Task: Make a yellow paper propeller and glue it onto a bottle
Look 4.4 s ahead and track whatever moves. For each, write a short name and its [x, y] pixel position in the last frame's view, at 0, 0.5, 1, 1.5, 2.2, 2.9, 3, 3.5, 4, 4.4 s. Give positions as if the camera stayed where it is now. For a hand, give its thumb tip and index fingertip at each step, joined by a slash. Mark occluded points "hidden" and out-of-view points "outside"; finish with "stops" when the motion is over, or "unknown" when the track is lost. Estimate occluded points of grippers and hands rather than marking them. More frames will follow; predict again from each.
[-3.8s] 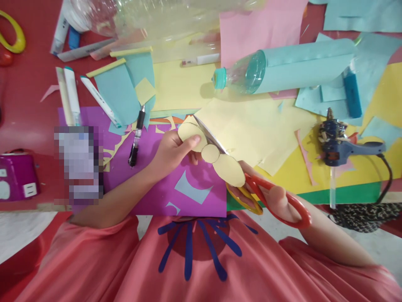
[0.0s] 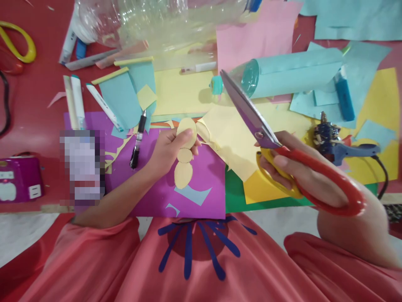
scissors with red and yellow handles: [276, 149] [232, 115] [232, 99] stops
yellow paper propeller: [185, 154] [186, 152] [189, 151] [197, 149] [200, 132] [198, 131] [199, 132] [199, 132] [197, 127] [200, 127]
blue hot glue gun: [333, 148] [333, 148] [333, 148] [333, 148] [333, 148] [333, 146] [347, 146] [282, 132] [250, 129] [252, 131]
left hand: [197, 129]/[194, 148] [191, 124]/[192, 146] [193, 124]/[189, 146] [203, 131]/[201, 140] [204, 146]/[205, 122] [204, 146]/[204, 118] [204, 147]/[203, 118] [204, 146]/[204, 116] [202, 145]/[197, 111] [203, 147]/[198, 110]
right hand: [266, 157]/[259, 157] [235, 127]/[227, 112] [230, 122]/[222, 111] [205, 159]/[192, 149] [217, 151]/[211, 129] [334, 155]/[334, 145] [333, 151]/[345, 147] [263, 153]/[260, 151] [237, 143]/[241, 149] [236, 145]/[242, 155]

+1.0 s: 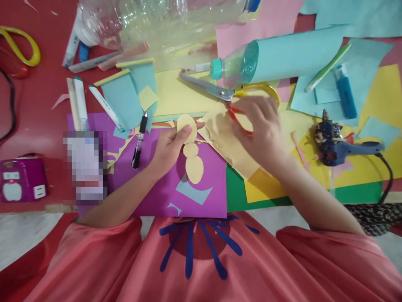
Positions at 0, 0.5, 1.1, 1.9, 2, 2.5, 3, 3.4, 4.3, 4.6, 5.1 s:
yellow paper propeller: [190, 150] [198, 148] [200, 131] [199, 130] [200, 131] [200, 131] [198, 126] stops
blue hot glue gun: [335, 147] [335, 147] [335, 147] [335, 144] [349, 144] [282, 130] [250, 127] [252, 129] [252, 133] [251, 133] [256, 131]
left hand: [194, 123]/[190, 146] [204, 130]/[202, 139] [205, 145]/[205, 121] [205, 145]/[204, 118] [205, 146]/[203, 117] [205, 145]/[204, 116] [202, 144]/[197, 111] [204, 146]/[198, 110] [206, 149]/[201, 111] stops
right hand: [230, 121]/[222, 110] [206, 158]/[193, 148] [217, 150]/[211, 128] [337, 153]/[337, 143] [336, 149]/[347, 144] [264, 151]/[261, 150] [238, 142]/[242, 148] [236, 143]/[242, 153] [233, 143]/[244, 157] [233, 144]/[245, 157] [243, 144]/[242, 156]

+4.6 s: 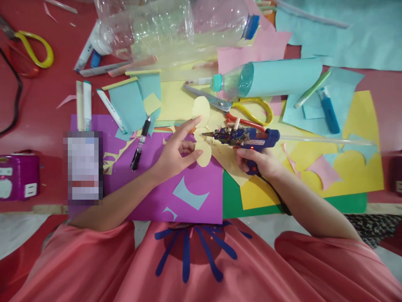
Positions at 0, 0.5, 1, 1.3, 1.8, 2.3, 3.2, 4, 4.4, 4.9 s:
yellow paper propeller: [202, 134] [201, 134] [203, 136] [203, 135] [203, 136] [201, 133] [204, 136] [194, 129] stops
blue hot glue gun: [247, 140] [252, 139] [245, 142] [245, 143] [244, 143] [244, 144] [246, 143] [307, 149] [309, 154] [308, 150]
left hand: [204, 154]/[203, 118] [205, 153]/[202, 118] [205, 154]/[206, 121] [204, 155]/[206, 121] [206, 154]/[206, 121] [205, 151]/[200, 116] [205, 155]/[207, 121] [200, 146]/[192, 111] [201, 146]/[194, 112] [196, 148]/[196, 114]
right hand: [230, 151]/[241, 164] [240, 151]/[238, 163] [232, 153]/[235, 166] [231, 153]/[236, 165] [229, 153]/[236, 165] [227, 154]/[237, 167] [230, 153]/[240, 167] [280, 156]/[293, 154] [306, 163]/[309, 153] [308, 110]/[307, 97]

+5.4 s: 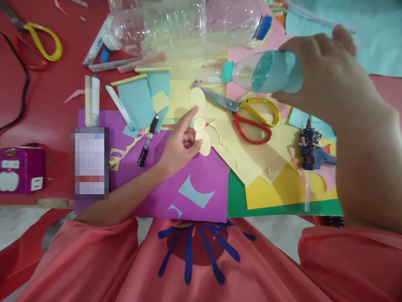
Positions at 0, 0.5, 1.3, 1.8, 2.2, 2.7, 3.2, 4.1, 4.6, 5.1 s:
yellow paper propeller: [200, 125] [206, 131] [208, 130] [210, 124] [209, 123] [206, 123] [208, 122] [209, 121] [211, 118] [210, 122]
plastic bottle wrapped in light blue paper: [280, 71] [264, 147] [255, 148] [256, 147] [253, 149] [249, 148] [251, 148] [253, 148] [253, 146] [251, 149]
left hand: [202, 143]/[201, 108] [200, 147]/[210, 116] [200, 151]/[216, 120] [206, 146]/[209, 114] [196, 130]/[210, 122] [194, 130]/[206, 124] [195, 132]/[206, 125] [193, 135]/[198, 116] [192, 137]/[199, 118] [197, 147]/[210, 116]
right hand: [269, 87]/[277, 55] [262, 157]/[263, 132] [255, 159]/[249, 134] [253, 159]/[249, 130] [246, 162]/[249, 135] [240, 161]/[244, 136] [242, 160]/[246, 135] [243, 160]/[248, 133] [245, 159]/[250, 132] [242, 161]/[248, 134]

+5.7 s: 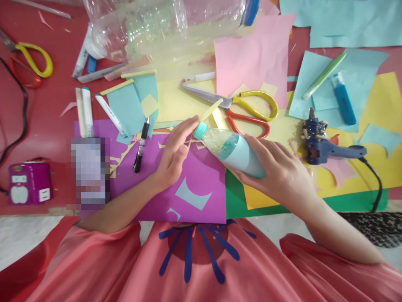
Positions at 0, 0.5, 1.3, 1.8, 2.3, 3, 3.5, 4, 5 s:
left hand: [181, 152]/[200, 122] [169, 148]/[180, 113] [167, 137]/[179, 115] [166, 136]/[179, 117] [165, 141]/[179, 119] [178, 142]/[200, 127] [183, 146]/[201, 129] [184, 145]/[201, 127] [196, 162]/[202, 121]
right hand: [237, 164]/[238, 135] [237, 164]/[238, 135] [236, 164]/[239, 138] [237, 162]/[241, 135] [240, 160]/[246, 130] [239, 162]/[245, 132] [239, 163]/[242, 134] [237, 164]/[239, 136] [238, 165]/[240, 137]

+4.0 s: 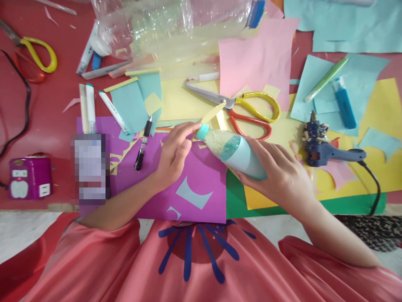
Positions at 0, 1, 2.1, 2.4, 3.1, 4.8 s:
yellow paper propeller: [200, 127] [200, 128] [202, 124] [203, 123] [199, 127] [181, 183]
plastic bottle wrapped in light blue paper: [242, 154] [242, 155] [245, 154] [245, 152] [241, 154] [197, 117]
left hand: [187, 144]/[204, 125] [198, 160]/[205, 120] [197, 167]/[204, 117] [200, 170]/[202, 118] [198, 143]/[204, 125] [193, 145]/[182, 103]
right hand: [239, 164]/[242, 136] [240, 164]/[243, 137] [240, 164]/[248, 135] [240, 163]/[247, 135] [239, 164]/[243, 138] [217, 123]/[181, 115]

